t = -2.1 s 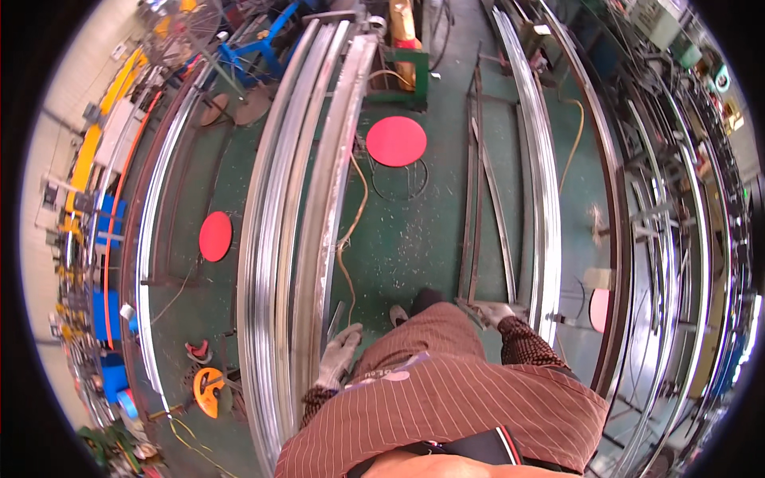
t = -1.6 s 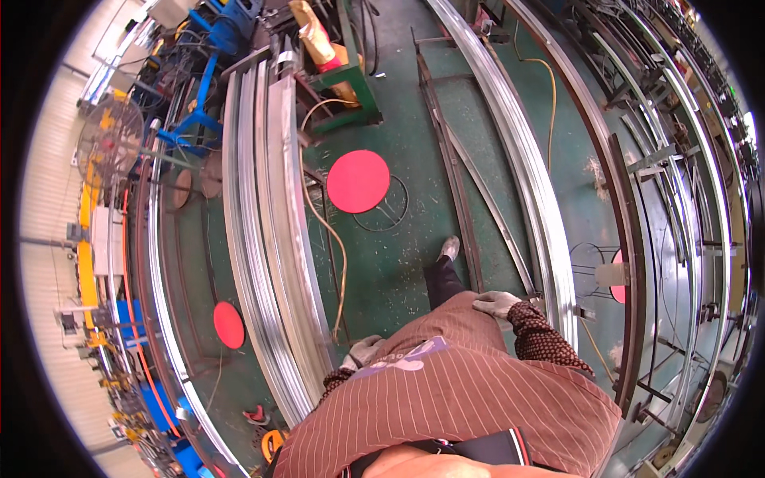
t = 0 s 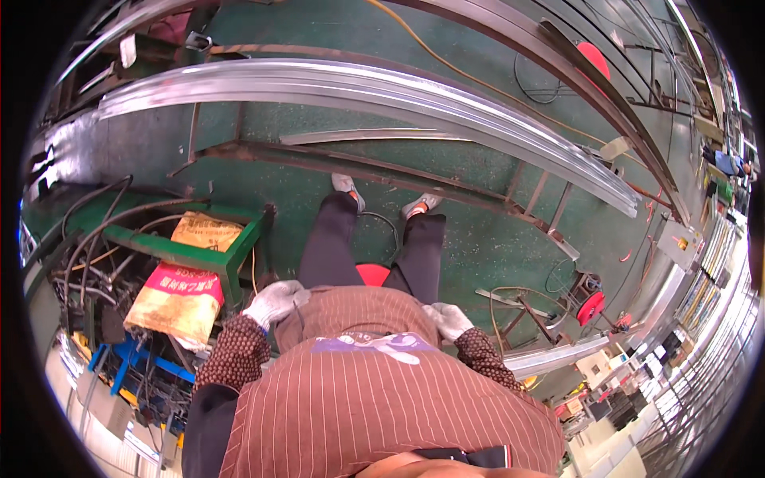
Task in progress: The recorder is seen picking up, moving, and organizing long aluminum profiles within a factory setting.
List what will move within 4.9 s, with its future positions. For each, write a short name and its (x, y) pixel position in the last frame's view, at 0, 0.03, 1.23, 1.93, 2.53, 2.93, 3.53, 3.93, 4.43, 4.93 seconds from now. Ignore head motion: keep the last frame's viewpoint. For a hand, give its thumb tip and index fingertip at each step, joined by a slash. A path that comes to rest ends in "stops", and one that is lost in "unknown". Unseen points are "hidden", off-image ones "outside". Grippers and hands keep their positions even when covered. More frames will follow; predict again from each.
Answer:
long aluminum profile: hidden hidden (349, 161) (323, 156) (329, 146) (331, 144) (353, 136) (352, 157) (361, 153) (361, 158)
left hand: (310, 295)/(304, 299) (308, 296)/(301, 301) (321, 229)/(322, 220) (334, 158)/(344, 153) (348, 146)/(354, 144) (349, 150)/(355, 147) (347, 148)/(356, 144) (345, 160)/(354, 155) (358, 155)/(362, 152) (356, 159)/(362, 158)
right hand: (425, 307)/(423, 315) (419, 306)/(418, 316) (420, 178)/(427, 160) (399, 177)/(404, 162) (403, 165)/(405, 152) (413, 151)/(422, 144) (411, 146)/(418, 139) (414, 151)/(420, 145) (410, 165)/(417, 154) (400, 162)/(412, 169)

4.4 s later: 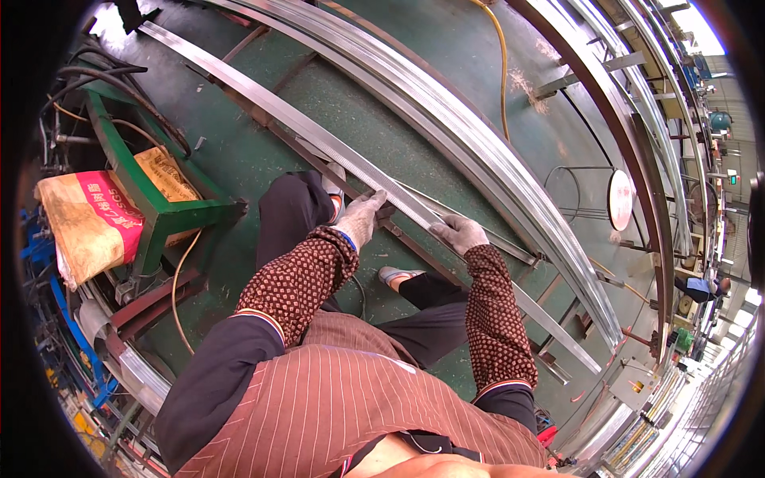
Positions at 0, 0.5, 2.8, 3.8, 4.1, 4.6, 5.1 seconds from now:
long aluminum profile: (388, 189) (381, 198) (314, 161) stops
long aluminum profile: hidden hidden (374, 180) (332, 140) (335, 143) (340, 156) (383, 199)
long aluminum profile: hidden hidden (434, 120) (367, 90) (360, 110) (349, 148) (333, 152)
left hand: (383, 191)/(387, 191) (373, 198)/(378, 202) (367, 196)/(372, 178) (374, 197)/(386, 172) (376, 197)/(386, 172) (376, 196)/(381, 164) (375, 200)/(389, 165)
right hand: (435, 228)/(443, 222) (424, 221)/(427, 238) (469, 175)/(475, 179) (451, 190)/(453, 175) (456, 200)/(462, 176) (443, 230)/(447, 241) (443, 243)/(451, 244)

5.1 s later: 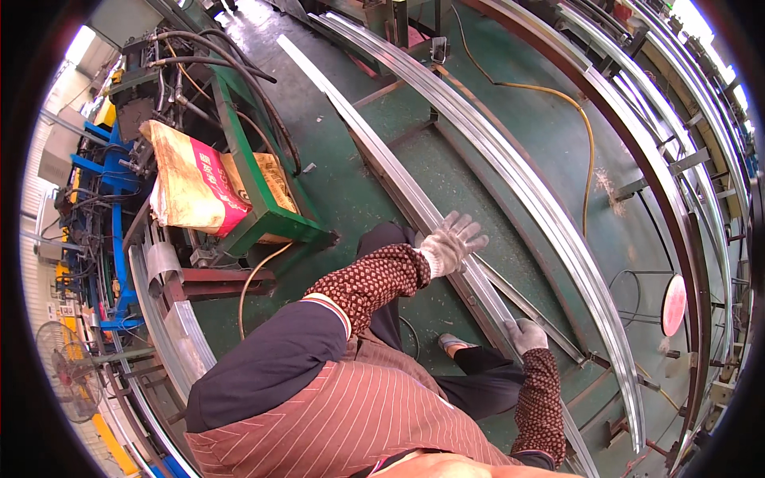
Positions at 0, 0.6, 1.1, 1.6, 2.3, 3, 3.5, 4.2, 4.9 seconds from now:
long aluminum profile: (440, 216) (476, 265) (476, 265) (476, 265) hidden hidden hidden hidden hidden
long aluminum profile: hidden (516, 210) (493, 250) (493, 250) (493, 250) hidden hidden hidden hidden
long aluminum profile: hidden hidden (542, 209) (533, 202) (477, 202) (460, 196) (444, 213) hidden hidden
long aluminum profile: hidden hidden hidden hidden (506, 162) (506, 162) (507, 163) (455, 192) (455, 192)
long aluminum profile: hidden hidden hidden hidden (516, 153) (516, 153) (516, 153) (517, 146) (470, 194)
right hand: (510, 321)/(516, 324) (535, 265)/(546, 266) (558, 255)/(569, 245) (561, 250)/(563, 248) (519, 273)/(525, 263) (519, 296)/(528, 294) (555, 246)/(565, 238) (561, 235)/(574, 224) (516, 273)/(514, 275)

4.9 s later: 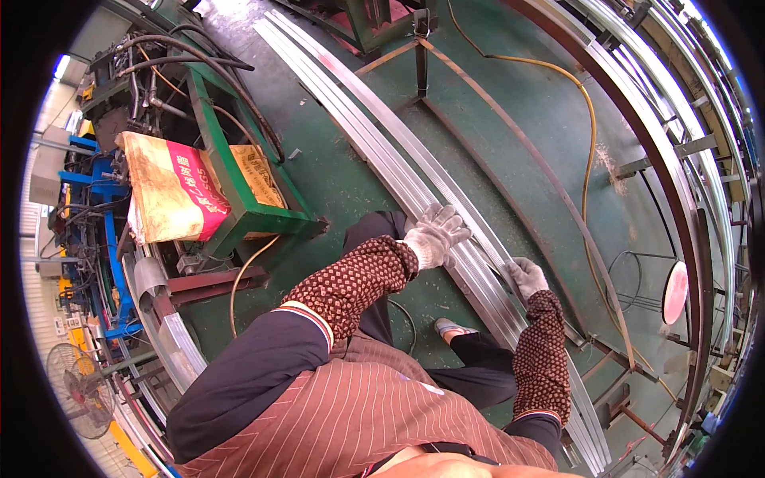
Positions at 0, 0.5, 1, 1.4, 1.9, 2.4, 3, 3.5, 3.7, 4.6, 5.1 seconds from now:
long aluminum profile: (412, 215) (412, 215) (412, 215) (412, 215) (412, 215) (413, 196) (411, 203) hidden hidden hidden hidden
long aluminum profile: (453, 188) (429, 178) (428, 179) (439, 171) (408, 195) (390, 172) (385, 179) hidden hidden hidden hidden
left hand: (451, 263)/(467, 230) (454, 263)/(469, 228) (454, 263)/(470, 227) (452, 260)/(467, 223) (449, 249)/(426, 225) (433, 195)/(424, 208) (444, 206)/(431, 218) (434, 194)/(445, 196) (445, 194)/(452, 198) (432, 187)/(441, 198) (426, 264)/(422, 266)
right hand: (510, 260)/(509, 261) (502, 262)/(514, 270) (509, 249)/(506, 264) (512, 260)/(523, 265) (510, 276)/(521, 276) (512, 276)/(523, 275) (515, 276)/(524, 282) (542, 403)/(549, 407) (518, 468)/(515, 476) (612, 372)/(621, 367) (535, 245)/(541, 249)

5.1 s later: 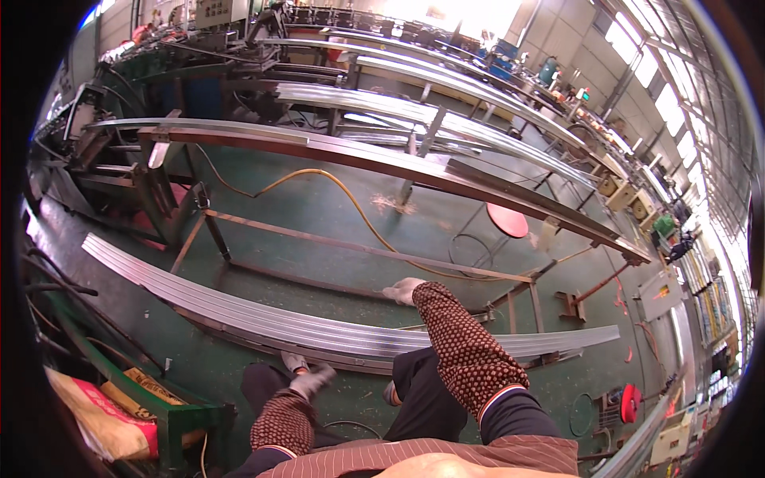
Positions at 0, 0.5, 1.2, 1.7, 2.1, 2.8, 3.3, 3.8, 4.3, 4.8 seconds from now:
left hand: (336, 367)/(336, 371) (350, 390)/(344, 387) (360, 390)/(354, 386) (363, 392)/(357, 388) (353, 392)/(348, 390) (344, 391)/(341, 393) (345, 390)/(341, 392) (348, 390)/(344, 392) stops
right hand: (389, 287)/(398, 287) (387, 270)/(394, 271) (402, 270)/(411, 277) (405, 273)/(413, 278) (394, 287)/(405, 289) (399, 282)/(408, 283) (397, 282)/(406, 283) (398, 282)/(408, 282) (398, 283)/(404, 284) (392, 281)/(400, 281)

